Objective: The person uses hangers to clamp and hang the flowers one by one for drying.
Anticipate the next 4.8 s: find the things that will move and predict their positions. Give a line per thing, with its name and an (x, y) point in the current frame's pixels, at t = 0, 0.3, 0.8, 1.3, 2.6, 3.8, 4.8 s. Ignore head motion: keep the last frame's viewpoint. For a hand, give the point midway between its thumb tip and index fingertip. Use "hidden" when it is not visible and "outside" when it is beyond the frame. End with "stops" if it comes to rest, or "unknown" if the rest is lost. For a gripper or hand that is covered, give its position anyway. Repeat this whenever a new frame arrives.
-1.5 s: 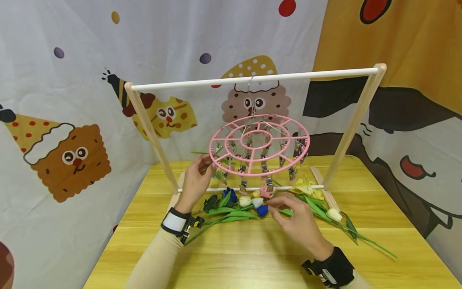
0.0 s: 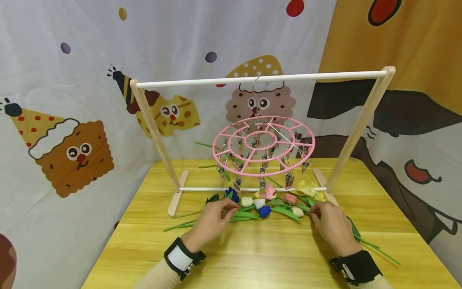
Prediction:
pink rose with thin stem: (307, 208) (307, 206) (302, 201) (282, 210) (265, 200) (278, 198) (279, 194)
left hand: (241, 210) (248, 215) (261, 217) (275, 216) (254, 208) (264, 199) (278, 183)
right hand: (314, 215) (316, 215) (312, 208) (293, 213) (323, 188) (298, 193) (294, 190)

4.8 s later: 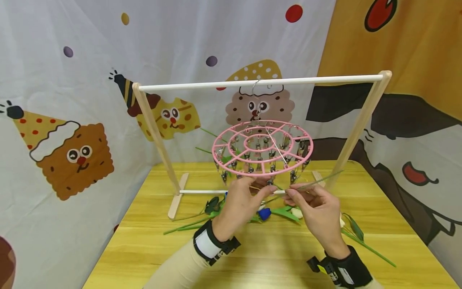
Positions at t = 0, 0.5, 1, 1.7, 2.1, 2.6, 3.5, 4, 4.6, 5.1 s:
pink rose with thin stem: (279, 195) (273, 195) (268, 193) (269, 192) (270, 192) (268, 193) (260, 192) (248, 188) (233, 185) (224, 183)
left hand: (278, 185) (267, 187) (258, 187) (261, 186) (263, 183) (260, 182) (248, 177) (240, 174) (229, 170) (220, 166)
right hand: (294, 192) (288, 191) (282, 193) (284, 192) (284, 192) (283, 197) (287, 205) (293, 209) (303, 214) (308, 216)

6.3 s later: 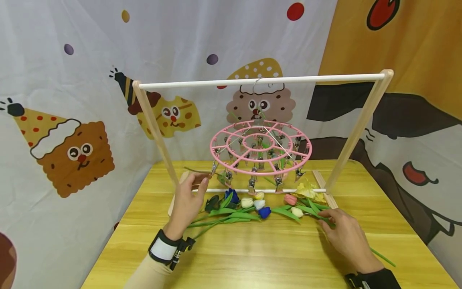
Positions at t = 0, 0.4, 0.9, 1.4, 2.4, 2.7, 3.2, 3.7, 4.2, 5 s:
pink tulip with green leaves: (332, 224) (332, 224) (332, 224) (329, 223) (318, 218) (313, 217) (286, 213) (271, 218) (270, 217) (268, 207)
left hand: (211, 177) (220, 195) (235, 212) (246, 223) (260, 228) (266, 226) (272, 219) (267, 219) (262, 221) (256, 213)
right hand: (323, 221) (327, 220) (329, 220) (328, 223) (315, 218) (308, 217) (291, 217) (272, 222) (270, 222) (281, 216)

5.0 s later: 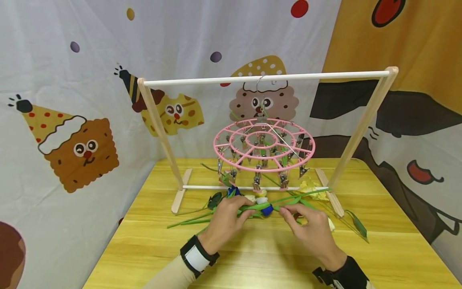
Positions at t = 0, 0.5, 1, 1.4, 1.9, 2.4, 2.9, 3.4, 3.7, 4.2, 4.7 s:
pink tulip with green leaves: (271, 204) (275, 204) (275, 202) (276, 201) (273, 198) (271, 197) (269, 196) (267, 195) (266, 193) stops
left hand: (259, 211) (261, 211) (261, 208) (257, 195) (264, 183) (266, 183) (263, 185) stops
right hand: (284, 213) (284, 203) (285, 202) (287, 201) (283, 199) (280, 199) (278, 198) (276, 196) (275, 195) stops

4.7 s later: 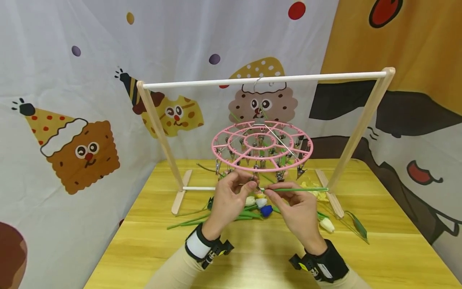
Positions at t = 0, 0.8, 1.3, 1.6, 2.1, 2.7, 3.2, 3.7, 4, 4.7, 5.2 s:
pink tulip with green leaves: (263, 190) (256, 192) (252, 189) (248, 190) (297, 162) stops
left hand: (260, 183) (255, 184) (249, 180) (245, 178) (234, 172) (224, 163) (221, 161) (217, 165) (218, 177) (239, 202) (257, 216)
right hand: (272, 193) (268, 195) (269, 196) (270, 200) (275, 205) (283, 209) (293, 212) (312, 210) (324, 209) (319, 217) (310, 218)

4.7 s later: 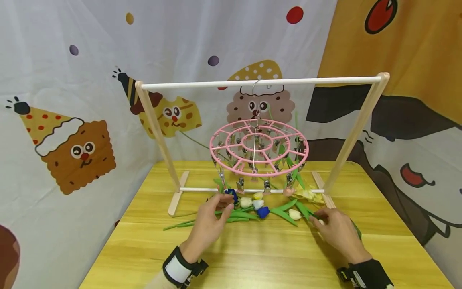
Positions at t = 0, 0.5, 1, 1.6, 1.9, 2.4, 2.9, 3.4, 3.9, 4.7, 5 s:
white tulip with green leaves: (305, 211) (304, 211) (304, 215) (328, 214) (325, 209) (323, 204) (316, 204) (308, 199) (297, 194) (307, 191) (305, 191)
white tulip with green leaves: (280, 212) (280, 212) (281, 214) (304, 218) (300, 214) (301, 211) (295, 212) (293, 211) (292, 220) stops
left hand: (237, 203) (254, 217) (264, 227) (262, 220) (259, 212) (255, 200) (257, 207) (258, 206) (260, 204) (258, 191) (254, 187)
right hand: (315, 219) (306, 219) (312, 224) (339, 224) (337, 215) (338, 212) (327, 208) (309, 197) (296, 200) (305, 191) (304, 191)

